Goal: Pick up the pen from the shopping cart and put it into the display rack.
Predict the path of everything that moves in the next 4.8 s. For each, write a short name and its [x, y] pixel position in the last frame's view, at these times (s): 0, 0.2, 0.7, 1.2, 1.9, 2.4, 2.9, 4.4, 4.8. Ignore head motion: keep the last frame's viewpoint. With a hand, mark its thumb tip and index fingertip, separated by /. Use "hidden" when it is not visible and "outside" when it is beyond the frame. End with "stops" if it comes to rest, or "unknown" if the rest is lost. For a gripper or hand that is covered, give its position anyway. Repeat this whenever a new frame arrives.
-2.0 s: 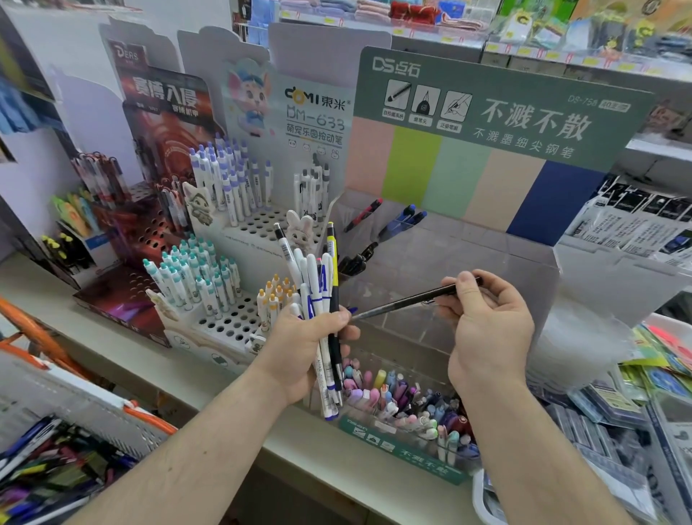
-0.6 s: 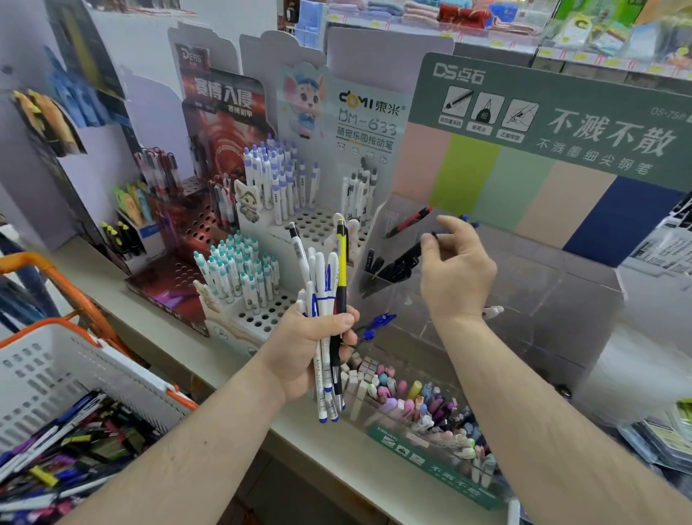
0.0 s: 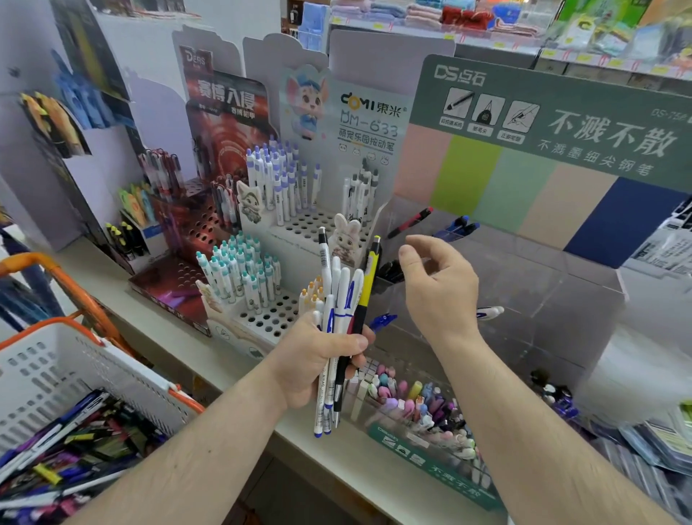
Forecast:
bunch of assorted pens: [338, 325] [355, 339] [373, 334] [418, 322] [392, 307] [398, 319] [406, 339] [379, 318] [377, 320]
yellow and black pen: [365, 294] [390, 319] [456, 314] [510, 287] [527, 228] [499, 250] stops
white pen with blue clip: hidden hidden hidden hidden hidden hidden [437, 320] [522, 287] [469, 307]
pink and black pen: hidden hidden [390, 325] [436, 303] [406, 289] [418, 299] hidden [398, 298] [399, 298]
white pen with black grip: [325, 265] [354, 279] hidden hidden hidden hidden [419, 270] [361, 252] [363, 252]
left hand: [368, 345]/[370, 336] [390, 362]/[391, 345] [415, 334]/[409, 318] [457, 314]/[455, 298] [420, 297]/[427, 281] [439, 320]/[437, 300] [448, 353]/[447, 349] [408, 302]/[408, 310] [409, 306]/[409, 314]
right hand: [407, 244]/[404, 234] [397, 270]/[400, 248] [481, 291]/[495, 284] [539, 295]/[549, 285] [545, 222]/[558, 205] [519, 247]/[534, 225] [429, 297]/[438, 288] [563, 283]/[578, 273] [492, 294]/[490, 285]

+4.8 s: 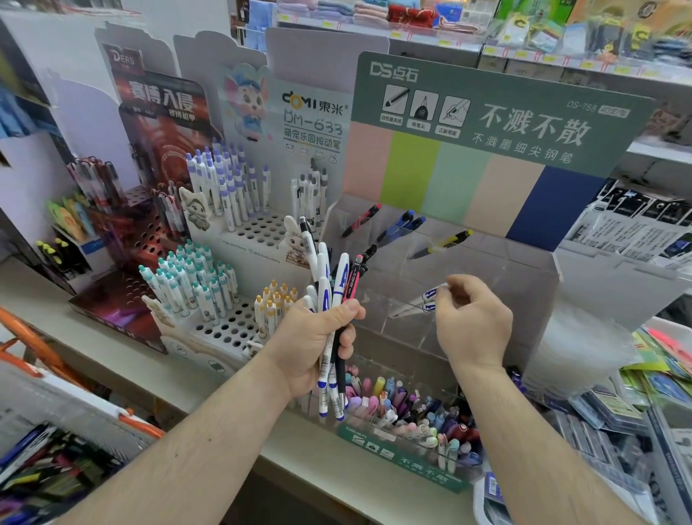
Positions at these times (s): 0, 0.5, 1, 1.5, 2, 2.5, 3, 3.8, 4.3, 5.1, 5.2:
bunch of assorted pens: [330, 322] [337, 327] [341, 332] [326, 320] [301, 301] [286, 296] [279, 304] [303, 318] [335, 333] [353, 352] [354, 359]
pink and black pen: [350, 298] [360, 311] [378, 322] [392, 290] [378, 262] [373, 191] [361, 219] stops
white pen with blue clip: hidden hidden hidden hidden hidden hidden [297, 277] [390, 282] [458, 279] hidden hidden
white pen with black grip: [310, 254] [326, 260] [340, 263] hidden hidden hidden hidden [287, 252] [330, 266] [376, 294] [382, 303]
teal and black pen: hidden hidden hidden [337, 349] [314, 333] [297, 334] [303, 339] [312, 348] [342, 363] hidden hidden
left hand: [360, 304]/[362, 312] [370, 315]/[369, 328] [375, 321]/[380, 322] [363, 305]/[354, 300] [323, 280]/[332, 272] [312, 275]/[309, 271] [309, 296]/[309, 304] [332, 304]/[332, 302] [373, 321]/[366, 315] [388, 359]/[388, 350] [391, 370]/[391, 359]
right hand: [443, 285]/[442, 277] [427, 281]/[425, 272] [393, 287]/[404, 270] [429, 274]/[437, 270] [414, 258]/[420, 256] [387, 172]/[397, 166] [357, 190]/[368, 181] [423, 257]/[439, 251] [483, 270]/[495, 265] [397, 264]/[395, 253] [387, 273]/[383, 266]

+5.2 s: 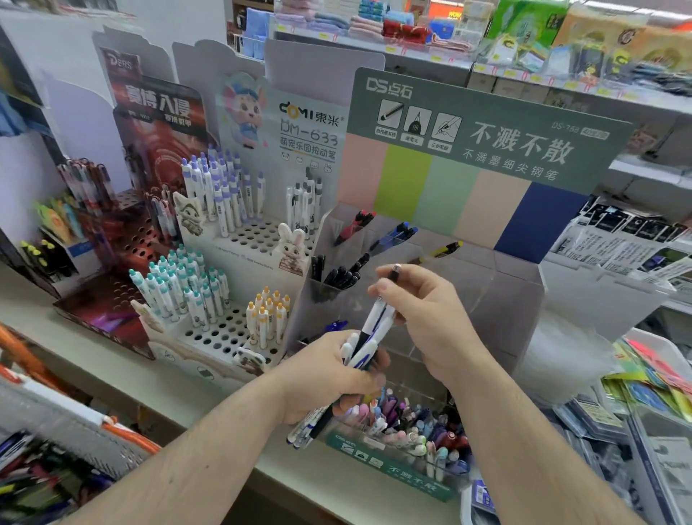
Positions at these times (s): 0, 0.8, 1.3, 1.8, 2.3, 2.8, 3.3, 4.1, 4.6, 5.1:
bunch of assorted pens: [346, 366] [376, 348] [401, 346] [378, 349] [381, 359] [360, 373] [352, 355] [338, 353] [352, 369] [348, 378]
white pen with black grip: [375, 312] [473, 315] [570, 259] [481, 268] [486, 272] stops
white pen with blue clip: hidden hidden hidden hidden [394, 321] [418, 320] [414, 312] [409, 306] hidden hidden
white pen with blue clip: hidden hidden hidden hidden hidden hidden hidden [334, 309] [367, 328] [383, 330]
teal and black pen: hidden [385, 369] [409, 378] [388, 377] [383, 392] [356, 400] [358, 374] [343, 374] [346, 396] [350, 383]
left hand: [382, 377]/[382, 367] [416, 334]/[408, 323] [433, 322]/[432, 315] [408, 323]/[409, 317] [418, 343]/[418, 334] [403, 357]/[402, 353] [379, 323]/[380, 315] [362, 321]/[369, 312] [393, 358]/[394, 352] [392, 361]/[383, 357]
right hand: [379, 282]/[375, 275] [489, 287]/[507, 288] [600, 257]/[626, 252] [495, 252]/[498, 244] [431, 280]/[434, 285] [456, 279]/[447, 284] [466, 308]/[461, 293] [435, 293]/[429, 280] [380, 295]/[393, 280] [400, 300]/[409, 278]

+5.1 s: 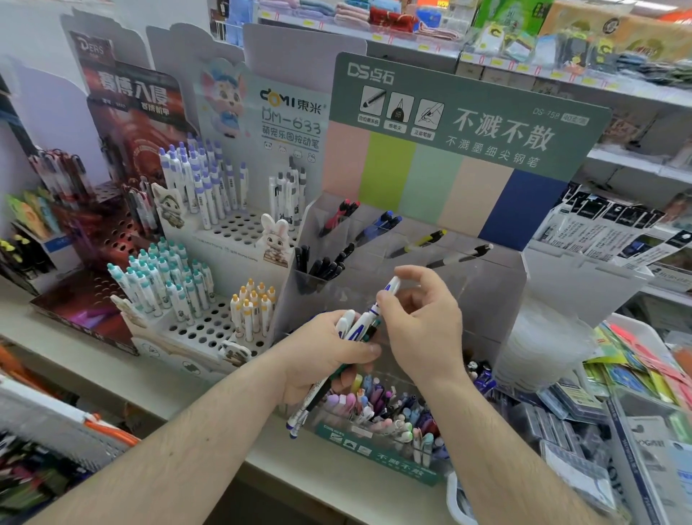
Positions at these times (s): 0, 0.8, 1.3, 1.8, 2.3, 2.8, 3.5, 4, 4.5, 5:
bunch of assorted pens: [333, 368] [322, 358] [316, 352] [315, 357] [312, 386] [315, 364] [314, 363] [317, 360] [320, 362] [310, 376]
white pen with blue clip: [368, 319] [395, 302] [420, 279] [391, 299] hidden hidden hidden hidden hidden hidden
white pen with blue clip: hidden hidden hidden hidden [332, 342] [385, 306] [421, 252] [395, 293] [384, 300] hidden
teal and black pen: [335, 373] [326, 363] [320, 362] [318, 366] [310, 400] [317, 359] [315, 357] [323, 349] [331, 348] [362, 329]
left hand: [376, 350]/[368, 346] [352, 314]/[357, 308] [339, 306]/[346, 300] [343, 311]/[349, 305] [371, 344]/[371, 343] [340, 302]/[345, 312] [329, 293]/[342, 305] [327, 298]/[342, 301] [335, 313]/[353, 304] [340, 326]/[358, 332]
right hand: [383, 289]/[392, 267] [440, 287]/[446, 286] [445, 264]/[456, 255] [406, 281]/[408, 274] [343, 317]/[343, 319] [429, 277]/[436, 291] [479, 250]/[484, 247] [424, 266]/[419, 260] [406, 276]/[399, 266] [389, 290]/[384, 299]

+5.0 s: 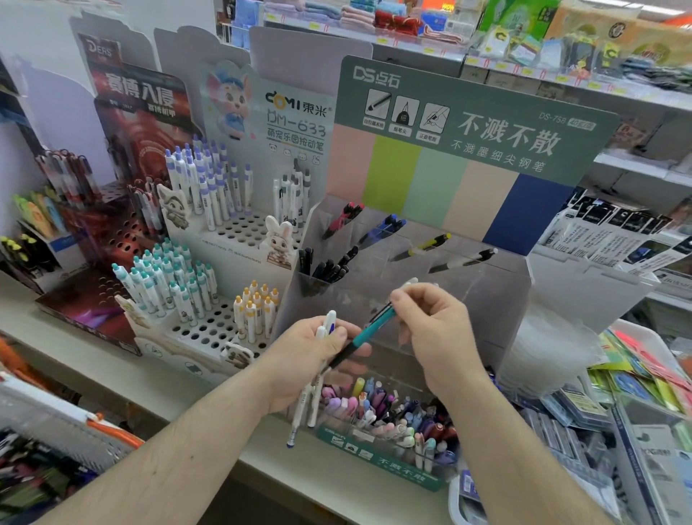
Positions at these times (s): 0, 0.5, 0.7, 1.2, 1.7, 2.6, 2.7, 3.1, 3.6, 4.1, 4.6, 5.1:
bunch of assorted pens: [313, 379] [333, 369] [366, 359] [396, 359] [390, 358] [373, 380] [361, 393] hidden hidden hidden hidden hidden
teal and black pen: [365, 332] [405, 310] [422, 303] [572, 273] [530, 268] [515, 275] stops
white pen with blue clip: hidden hidden hidden hidden hidden [383, 354] [377, 358] [396, 331] [381, 312] [427, 270] [400, 298] hidden
white pen with blue clip: hidden hidden hidden hidden hidden [369, 388] [358, 398] [318, 397] [326, 381] [315, 371] [312, 373] [321, 387]
left hand: [343, 329]/[362, 335] [349, 297]/[364, 308] [365, 283]/[381, 294] [405, 290]/[418, 292] [395, 289]/[412, 293] [399, 351]/[420, 336] [395, 357]/[415, 355] [368, 344]/[390, 339] [340, 290]/[365, 306] [321, 285]/[353, 300] [310, 281]/[350, 304] [338, 296]/[364, 310]
right hand: [393, 294]/[388, 303] [453, 294]/[441, 291] [471, 304]/[472, 294] [606, 288]/[633, 287] [554, 263]/[561, 248] [402, 307]/[401, 304] [378, 317]/[379, 321] [435, 293]/[427, 291] [432, 305]/[428, 307] [461, 250]/[465, 245] [438, 275]/[431, 264] [330, 330]/[347, 349]

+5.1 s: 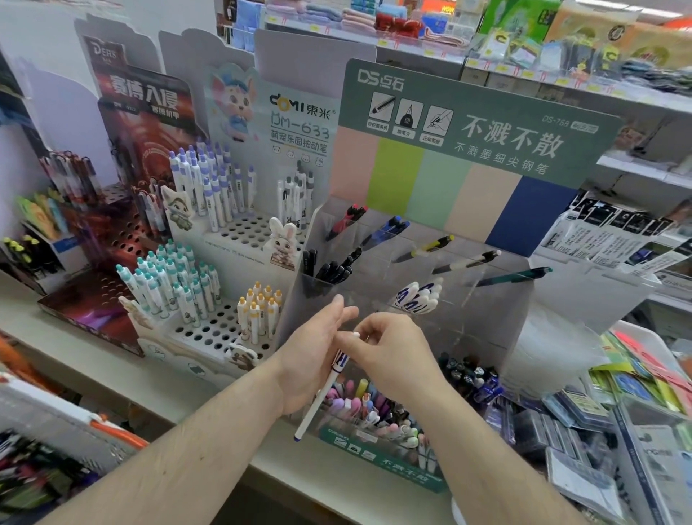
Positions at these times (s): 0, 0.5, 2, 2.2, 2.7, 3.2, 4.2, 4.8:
white pen with blue clip: [325, 388] [381, 321] [401, 300] hidden hidden hidden hidden hidden
left hand: [342, 297]/[368, 310] [340, 320]/[355, 322] [329, 316]/[346, 316] [333, 335]/[348, 329] [171, 428]/[189, 414] outside outside outside
right hand: [334, 330]/[351, 350] [424, 319]/[414, 307] [438, 267]/[428, 261] [399, 272]/[391, 267] [202, 372]/[191, 375] [80, 463]/[71, 458] [62, 488]/[83, 424] [60, 486]/[81, 428]

